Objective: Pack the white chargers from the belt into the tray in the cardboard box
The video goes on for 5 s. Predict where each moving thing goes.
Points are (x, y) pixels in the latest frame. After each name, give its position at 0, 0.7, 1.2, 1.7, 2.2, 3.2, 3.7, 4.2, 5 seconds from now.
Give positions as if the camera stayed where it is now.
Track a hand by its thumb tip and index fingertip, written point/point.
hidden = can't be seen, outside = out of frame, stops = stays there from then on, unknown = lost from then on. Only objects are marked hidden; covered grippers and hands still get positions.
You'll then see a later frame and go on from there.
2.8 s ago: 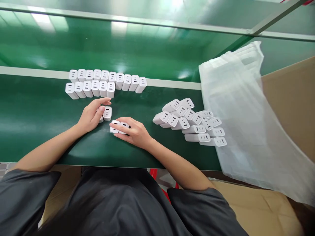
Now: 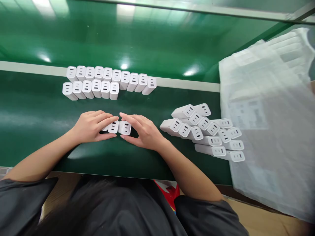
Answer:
bunch of white chargers: (112, 127) (112, 127) (112, 126) (112, 126) (112, 126) (110, 125) (111, 126) (110, 125) (106, 124)
left hand: (116, 134)/(118, 119) (116, 134)/(117, 119) (115, 133)/(117, 119) (116, 133)/(117, 119) (116, 133)/(118, 118) (115, 138)/(114, 114) (116, 136)/(116, 115) (114, 135)/(114, 115) (113, 133)/(114, 117)
right hand: (123, 133)/(120, 114) (119, 134)/(118, 120) (121, 134)/(121, 128) (122, 133)/(119, 134) (122, 134)/(119, 128) (119, 138)/(118, 121) (118, 136)/(117, 121) (120, 133)/(115, 118) (129, 88)/(130, 60)

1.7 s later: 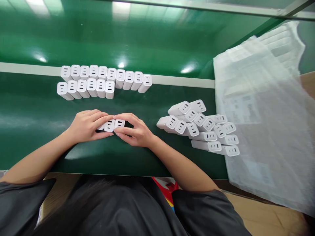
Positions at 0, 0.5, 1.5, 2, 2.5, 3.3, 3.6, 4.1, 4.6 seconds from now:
bunch of white chargers: (108, 125) (108, 125) (106, 125) (107, 125) (107, 124) (103, 123) (103, 122) (98, 126) (101, 126)
row of three white chargers: (137, 81) (137, 81) (137, 81) (137, 81) (137, 81) (133, 80) (132, 86) (122, 131) (123, 130)
left hand: (112, 132)/(113, 118) (113, 132)/(114, 117) (111, 136)/(110, 113) (112, 135)/(112, 114) (111, 134)/(110, 113) (109, 132)/(110, 116) (109, 130)/(110, 115) (109, 139)/(110, 118) (113, 137)/(112, 123)
right hand: (119, 132)/(115, 132) (118, 133)/(114, 127) (115, 137)/(113, 120) (115, 135)/(113, 119) (116, 131)/(111, 116) (125, 87)/(125, 58) (120, 93)/(122, 77) (123, 146)/(115, 116) (128, 144)/(120, 121)

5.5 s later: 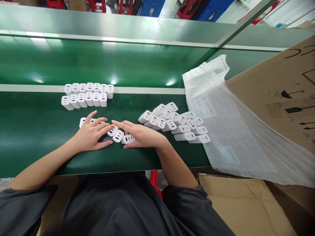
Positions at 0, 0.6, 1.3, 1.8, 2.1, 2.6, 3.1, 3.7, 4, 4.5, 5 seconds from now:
bunch of white chargers: (91, 123) (90, 123) (92, 124) (91, 124) (91, 123) (91, 123) (92, 123) (92, 124) (92, 124) (92, 123) (97, 126)
row of three white chargers: (119, 136) (119, 133) (120, 128) (120, 129) (123, 131) (123, 135) (120, 138) (121, 138) (121, 137) (130, 127) (143, 118)
left hand: (111, 140)/(115, 128) (114, 138)/(114, 129) (116, 145)/(114, 140) (115, 138)/(114, 133) (111, 135)/(112, 131) (110, 133)/(112, 130) (109, 132)/(112, 131) (114, 142)/(116, 131) (114, 142)/(115, 131) (114, 141)/(114, 131) (108, 140)/(107, 119)
right hand: (126, 146)/(112, 121) (124, 146)/(112, 118) (117, 141)/(113, 110) (128, 139)/(115, 121) (131, 136)/(119, 122) (127, 142)/(120, 129) (125, 146)/(118, 130) (120, 147)/(116, 130) (120, 146)/(117, 129) (127, 129)/(124, 120) (115, 137)/(113, 124)

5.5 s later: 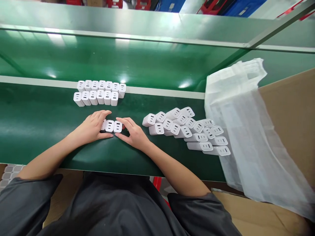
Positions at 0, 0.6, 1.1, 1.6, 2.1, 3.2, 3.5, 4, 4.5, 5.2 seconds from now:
bunch of white chargers: (107, 126) (112, 126) (106, 121) (60, 159) (59, 228) (26, 235) (29, 234) (35, 227) (36, 206) (56, 179)
left hand: (113, 134)/(112, 113) (117, 133)/(114, 121) (112, 130)/(107, 115) (26, 157)/(63, 143) (31, 235)/(55, 203) outside/(21, 224) outside/(22, 224) outside/(23, 223) outside/(19, 226) outside/(20, 226)
right hand: (117, 133)/(116, 119) (128, 132)/(118, 117) (124, 130)/(116, 117) (82, 159)/(67, 147) (72, 217)/(42, 232) (51, 173)/(56, 169) (64, 167)/(67, 166) (30, 210)/(31, 206) (38, 198)/(32, 209) (52, 176)/(58, 178)

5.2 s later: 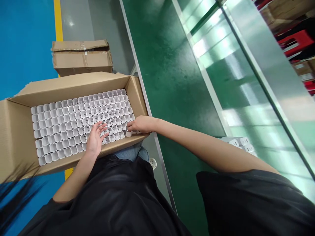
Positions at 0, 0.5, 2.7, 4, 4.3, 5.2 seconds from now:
bunch of white chargers: (131, 132) (128, 133) (125, 130) (125, 132) (128, 131) (131, 129)
left hand: (95, 123)/(100, 123) (97, 124)/(101, 123) (125, 134)/(126, 128) (124, 130)/(126, 124) (126, 130)/(128, 122) (134, 122)/(133, 124)
right hand: (135, 129)/(131, 133) (131, 132)/(129, 134) (130, 128)/(130, 128) (131, 133)/(129, 134) (138, 123)/(132, 122) (145, 114)/(137, 113)

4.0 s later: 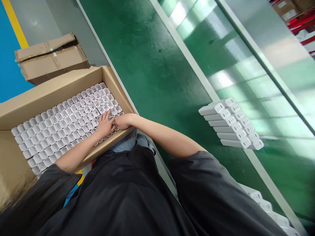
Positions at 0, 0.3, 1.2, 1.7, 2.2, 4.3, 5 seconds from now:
bunch of white chargers: (116, 127) (118, 125) (121, 122) hidden hidden hidden hidden
left hand: (114, 125)/(115, 118) (116, 125)/(116, 116) (122, 115)/(122, 117) (127, 116)/(126, 114) (122, 125)/(126, 122) (223, 202)/(228, 206) (263, 171)/(298, 141)
right hand: (120, 127)/(119, 128) (122, 115)/(117, 116) (125, 105)/(118, 105) (125, 106)/(117, 106) (123, 107)/(117, 108) outside unknown

